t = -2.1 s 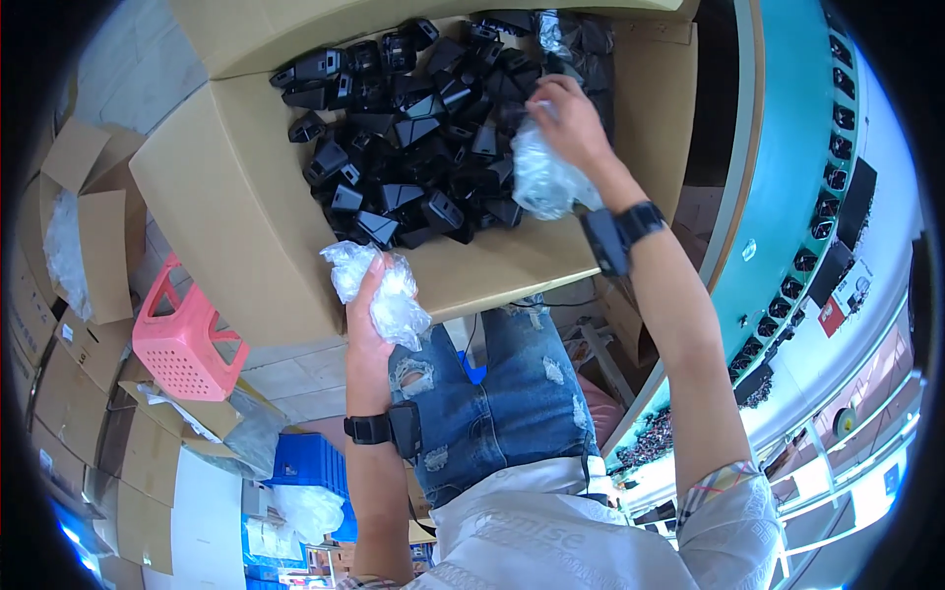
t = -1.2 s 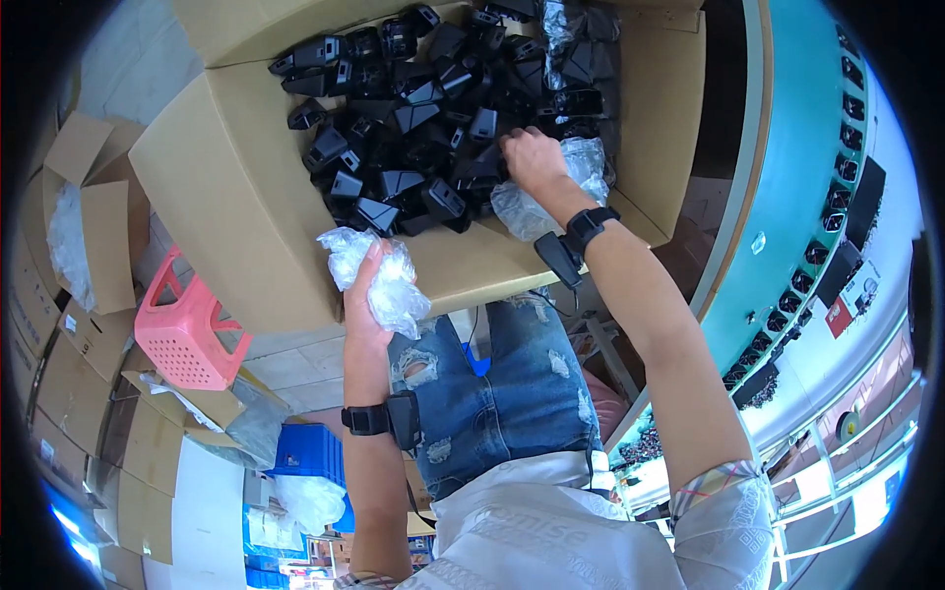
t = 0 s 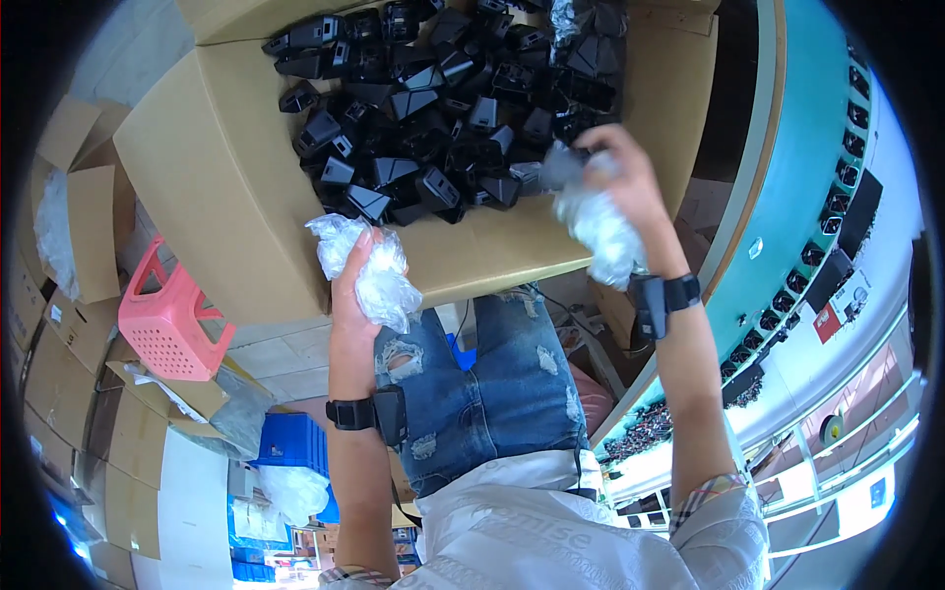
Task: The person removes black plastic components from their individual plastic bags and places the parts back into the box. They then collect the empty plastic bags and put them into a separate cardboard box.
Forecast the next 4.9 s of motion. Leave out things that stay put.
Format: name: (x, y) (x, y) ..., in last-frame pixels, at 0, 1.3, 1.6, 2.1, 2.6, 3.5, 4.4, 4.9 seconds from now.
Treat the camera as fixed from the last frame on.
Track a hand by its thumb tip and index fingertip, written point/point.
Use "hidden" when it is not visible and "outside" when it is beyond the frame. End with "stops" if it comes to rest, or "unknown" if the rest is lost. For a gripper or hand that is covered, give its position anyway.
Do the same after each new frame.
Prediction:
large wad of clear plastic bags: (369, 267) (377, 267) (459, 235) (420, 207) (400, 227) (427, 263) (418, 276) (421, 270)
small bunch of clear plastic bags: (598, 226) (575, 222) (529, 296) hidden hidden hidden hidden hidden
clear plastic bag: hidden (537, 160) (453, 186) (460, 138) (427, 160) (421, 167) hidden hidden
clear plastic bag: hidden hidden (580, 163) (580, 163) (580, 163) (579, 166) (535, 184) (558, 156)
left hand: (362, 237)/(376, 239) (370, 233)/(384, 235) (441, 212)/(462, 207) (413, 162)/(432, 158) (397, 188)/(408, 177) (435, 260)/(425, 216) (428, 265)/(408, 243) (432, 262)/(409, 242)
right hand: (594, 172)/(585, 146) (565, 155)/(570, 158) (501, 182)/(507, 179) (429, 184)/(443, 172) (539, 168)/(531, 155) (590, 168)/(593, 164) (566, 138)/(555, 130) (556, 105)/(551, 59)

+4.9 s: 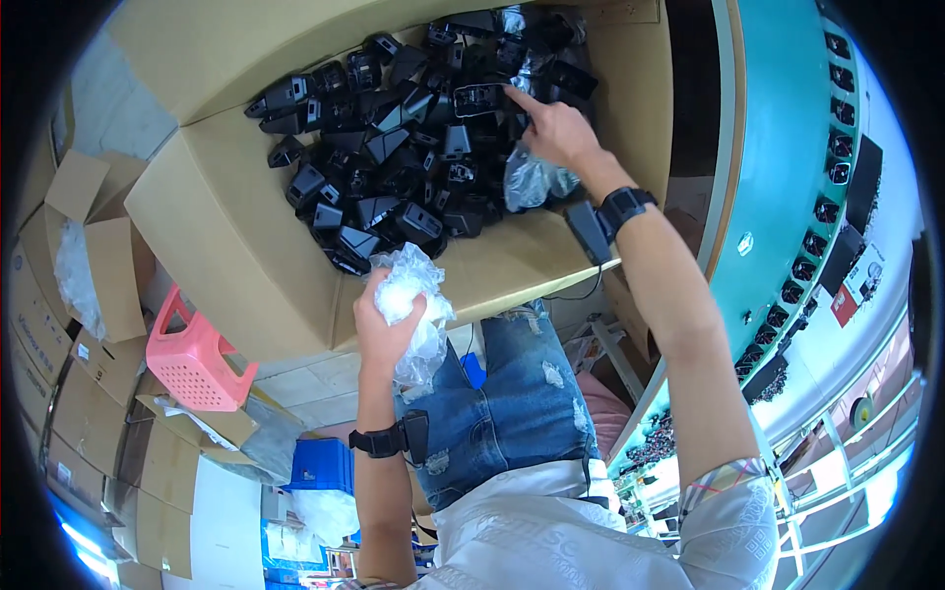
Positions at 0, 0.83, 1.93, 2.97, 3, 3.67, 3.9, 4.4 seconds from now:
large wad of clear plastic bags: (412, 304) (413, 304) (413, 294) (415, 218) (416, 217) (465, 220) (426, 250) (370, 325)
clear plastic bag: (534, 177) (554, 177) (525, 274) hidden hidden hidden hidden hidden
clear plastic bag: (521, 83) (523, 98) (483, 174) (400, 159) (399, 155) hidden hidden hidden
left hand: (421, 295)/(399, 278) (423, 293)/(404, 279) (423, 267)/(421, 256) (412, 202)/(423, 181) (413, 201)/(426, 179) (454, 219)/(452, 191) (420, 264)/(429, 239) (359, 326)/(366, 307)
right hand: (526, 126)/(514, 81) (535, 127)/(518, 107) (522, 199)/(517, 197) (449, 197)/(436, 166) (449, 201)/(432, 167) (460, 231)/(439, 184) (479, 202)/(448, 172) (518, 74)/(507, 19)

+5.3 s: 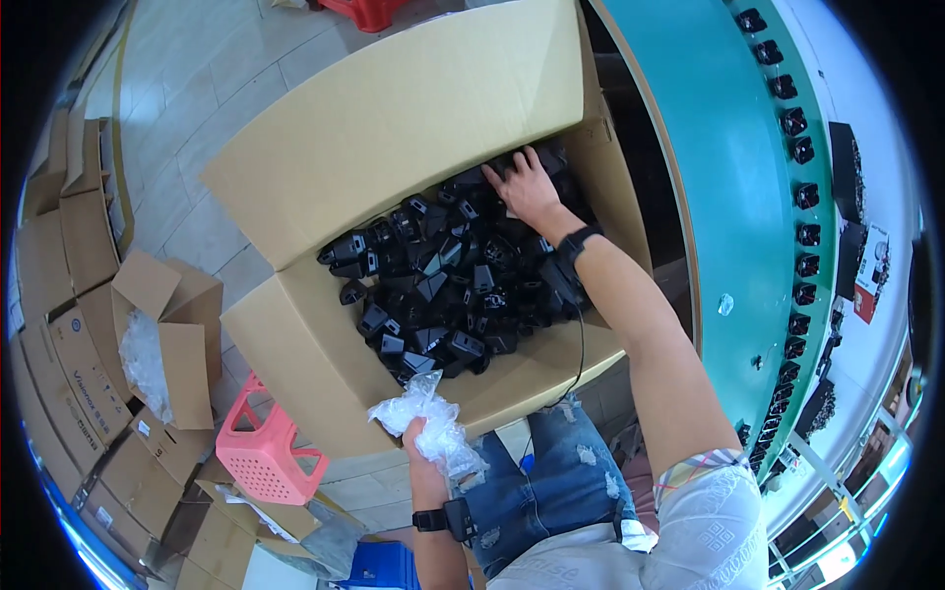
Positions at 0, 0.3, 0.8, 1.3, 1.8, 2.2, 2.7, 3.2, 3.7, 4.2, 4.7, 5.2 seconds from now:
clear plastic bag: (519, 186) (521, 185) (542, 278) (550, 212) (545, 211) (538, 204) (537, 218) (571, 334) (570, 348) (531, 330) (586, 333) (567, 361)
clear plastic bag: hidden hidden (556, 158) (551, 155) (546, 153) (543, 152) (547, 165) (561, 284) (549, 285) (530, 278) (541, 314) (496, 293)
black plastic housing: hidden hidden hidden hidden hidden hidden hidden (555, 290) (540, 279) (528, 272) hidden hidden
left hand: (416, 423)/(428, 414) (438, 434)/(425, 412) (422, 429)/(423, 409) (412, 432)/(428, 414) (412, 427)/(435, 409) (414, 430)/(427, 410) (429, 438)/(419, 417) (407, 424)/(431, 408) (414, 432)/(421, 411) (429, 434)/(425, 412) (408, 436)/(424, 415) (433, 412)/(433, 396)
right hand: (509, 189)/(496, 172) (522, 187)/(525, 180) (550, 244)/(547, 246) (534, 165)/(533, 163) (535, 166)/(534, 164) (537, 160)/(554, 145) (554, 169)/(561, 170) (580, 278)/(587, 286) (562, 309)/(566, 293) (530, 285)/(533, 267) (587, 274)/(585, 288) (530, 321)/(548, 297)

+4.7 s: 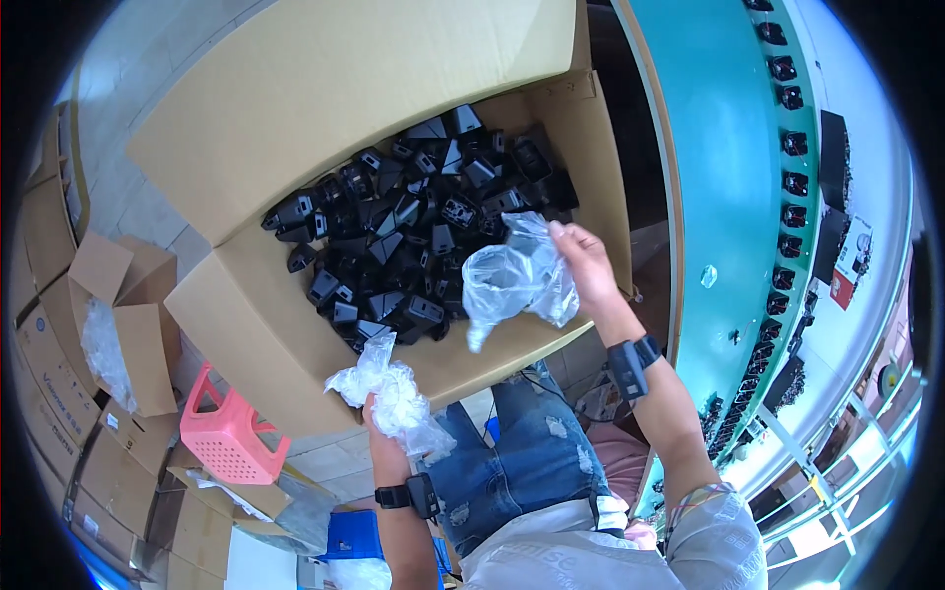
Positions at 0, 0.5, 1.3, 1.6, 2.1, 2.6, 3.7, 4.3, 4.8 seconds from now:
large wad of clear plastic bags: (391, 397) (399, 386) (432, 324) (456, 322) (480, 351) (413, 368) (421, 364) stops
clear plastic bag: (555, 292) (535, 325) (553, 324) (569, 324) (530, 375) (591, 314) (590, 302) (570, 295) (576, 293)
clear plastic bag: (505, 273) (457, 251) (436, 291) (481, 291) hidden hidden hidden hidden hidden
clear plastic bag: hidden hidden (543, 276) (537, 266) (492, 285) hidden hidden hidden hidden
left hand: (366, 408)/(383, 385) (391, 382)/(392, 364) (433, 328)/(414, 301) (455, 332)/(451, 313) (482, 343)/(477, 319) (402, 366)/(412, 350) (419, 373)/(427, 352) (423, 387)/(420, 362) (412, 386)/(415, 361)
right hand: (556, 230)/(553, 245) (494, 282)/(514, 257) (548, 276)/(565, 286) (558, 268)/(557, 259) (499, 332)/(484, 313) (581, 267)/(573, 254) (568, 260)/(573, 261) (557, 250)/(568, 230) (549, 250)/(544, 234)

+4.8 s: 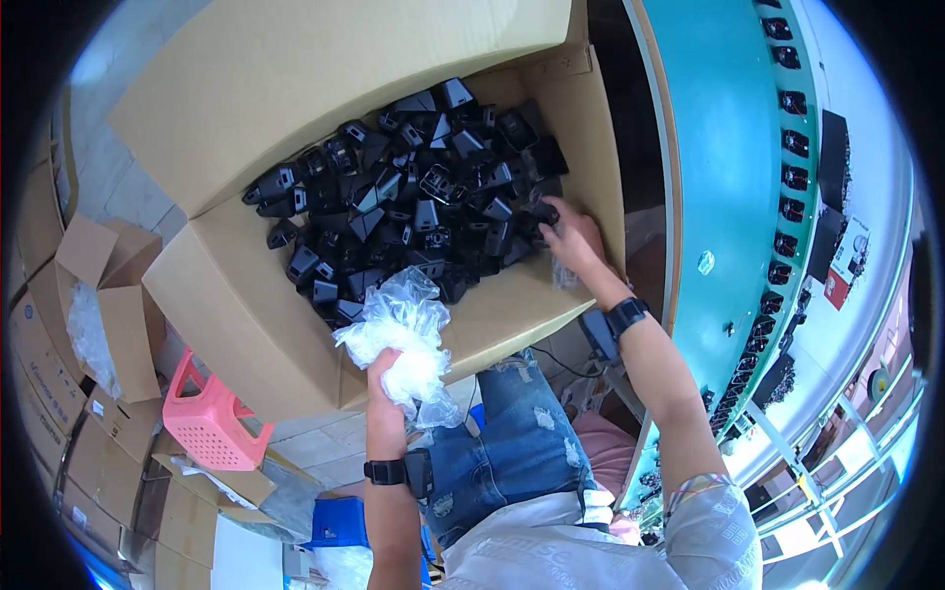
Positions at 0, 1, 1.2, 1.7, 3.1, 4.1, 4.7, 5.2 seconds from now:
large wad of clear plastic bags: (403, 342) (403, 324) (403, 321) (404, 316) (408, 335) (392, 343) (396, 256) (431, 239)
clear plastic bag: (565, 273) (523, 261) (517, 269) (519, 261) (494, 302) (511, 295) (529, 321) (511, 303)
clear plastic bag: hidden hidden hidden hidden (457, 280) (447, 242) (442, 209) (434, 197)
clear plastic bag: hidden hidden hidden hidden hidden hidden (487, 277) (487, 257)
black plastic housing: hidden hidden hidden hidden hidden hidden (485, 277) (487, 204)
left hand: (392, 364)/(396, 339) (393, 330)/(404, 317) (390, 327)/(401, 307) (387, 321)/(400, 310) (396, 346)/(405, 329) (376, 348)/(388, 332) (404, 265)/(392, 240) (423, 242)/(416, 226)
right hand: (539, 228)/(534, 212) (523, 229)/(533, 227) (508, 227)/(515, 222) (524, 227)/(548, 217) (483, 238)/(492, 254) (483, 236)/(492, 213) (508, 275)/(514, 267) (485, 257)/(488, 233)

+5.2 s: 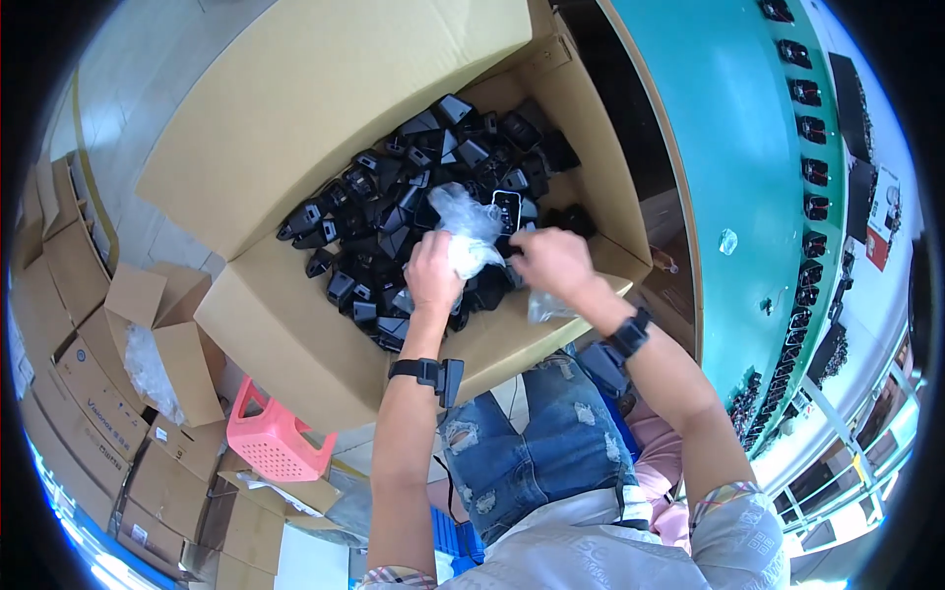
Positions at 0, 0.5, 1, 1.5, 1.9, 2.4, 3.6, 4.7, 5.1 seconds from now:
large wad of clear plastic bags: (464, 251) (474, 264) (475, 239) (434, 247) (474, 293) (468, 305) (484, 316) (455, 335) (409, 426)
clear plastic bag: (548, 305) (573, 299) (591, 264) (576, 267) (568, 229) (556, 218) (534, 147) (488, 313) hidden
clear plastic bag: (461, 211) (438, 199) (439, 183) hidden hidden hidden hidden hidden hidden
clear plastic bag: (520, 263) (536, 257) (571, 225) (561, 217) hidden hidden hidden hidden hidden
clear plastic bag: hidden hidden hidden hidden hidden hidden hidden (419, 272) (449, 280)
left hand: (457, 254)/(448, 240) (474, 280)/(459, 216) (493, 247)/(469, 224) (436, 250)/(418, 231) (473, 301)/(456, 278) (475, 310)/(458, 290) (487, 322)/(472, 305) (433, 336)/(445, 319) (389, 439)/(401, 412)
right hand: (517, 262)/(519, 239) (553, 243)/(557, 246) (580, 200)/(579, 214) (580, 234)/(573, 196) (566, 190)/(567, 192) (556, 175)/(555, 178) (527, 104)/(535, 107) (467, 288)/(466, 284) (412, 277)/(412, 267)

